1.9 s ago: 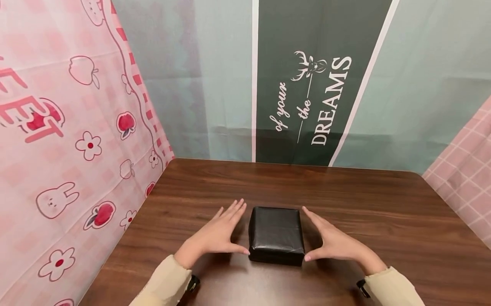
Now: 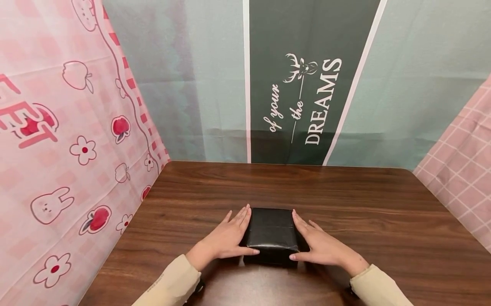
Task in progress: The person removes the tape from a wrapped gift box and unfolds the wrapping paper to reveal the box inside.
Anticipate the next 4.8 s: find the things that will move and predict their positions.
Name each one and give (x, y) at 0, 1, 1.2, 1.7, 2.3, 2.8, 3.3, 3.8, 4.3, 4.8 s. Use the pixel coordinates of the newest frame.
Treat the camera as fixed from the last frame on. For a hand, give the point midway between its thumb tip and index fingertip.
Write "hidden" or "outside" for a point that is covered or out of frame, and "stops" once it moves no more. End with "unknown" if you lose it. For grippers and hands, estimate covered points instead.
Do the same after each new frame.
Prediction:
black paper-wrapped gift box: (272, 235) (273, 249) (273, 248) (273, 235) (274, 235) (271, 232) stops
left hand: (259, 231) (266, 251) (265, 243) (263, 208) (268, 218) (270, 232) (270, 230) unknown
right hand: (297, 235) (293, 239) (297, 246) (294, 209) (291, 216) (286, 231) (279, 223) stops

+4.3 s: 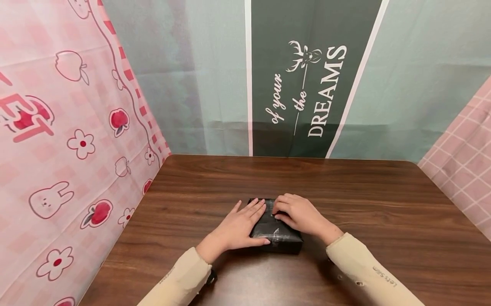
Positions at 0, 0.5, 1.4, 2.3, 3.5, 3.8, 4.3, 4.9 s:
right hand: (280, 218) (279, 217) (280, 216) (278, 212) (278, 202) (277, 199) (276, 195) (276, 191)

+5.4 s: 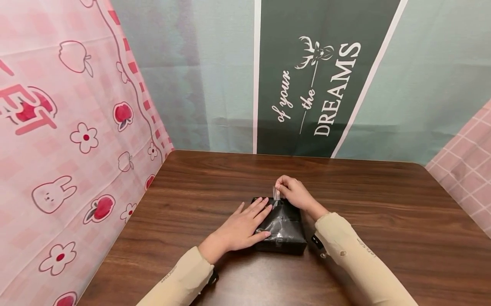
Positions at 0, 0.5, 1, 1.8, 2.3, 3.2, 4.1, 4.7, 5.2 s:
right hand: (281, 188) (282, 187) (284, 187) (284, 186) (286, 186) (282, 192) (280, 196) (288, 192) (295, 212)

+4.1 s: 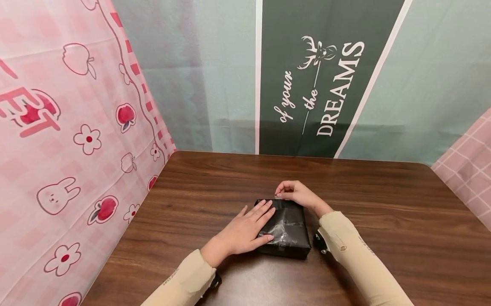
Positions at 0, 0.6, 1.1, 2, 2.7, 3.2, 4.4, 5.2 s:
black paper-wrapped gift box: (282, 228) (282, 228) (282, 228) (281, 229) (282, 229) (282, 229) (278, 244) (280, 242)
right hand: (282, 197) (290, 193) (298, 214) (291, 239) (293, 256) (295, 263) (291, 234) (290, 233)

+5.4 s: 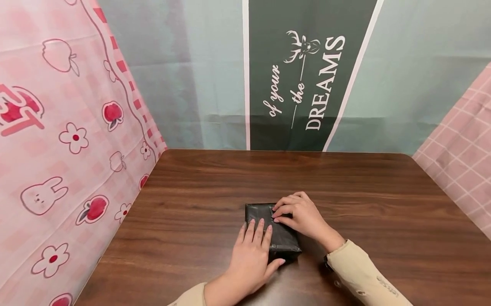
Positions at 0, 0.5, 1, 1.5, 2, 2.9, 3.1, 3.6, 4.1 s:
right hand: (279, 222) (279, 218) (280, 221) (278, 222) (276, 205) (277, 207) (276, 201) (274, 192) (272, 191)

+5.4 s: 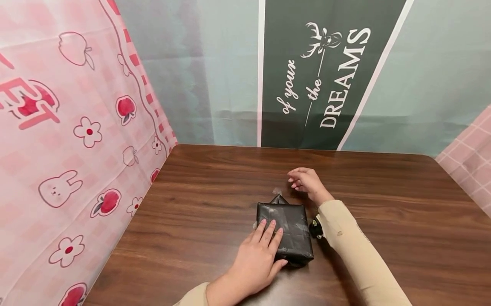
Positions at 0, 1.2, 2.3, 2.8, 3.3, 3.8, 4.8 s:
black paper-wrapped gift box: (284, 233) (281, 222) stops
left hand: (290, 248) (285, 231) unknown
right hand: (294, 176) (290, 239) (288, 240) (287, 238) (291, 237) (290, 238) (292, 240)

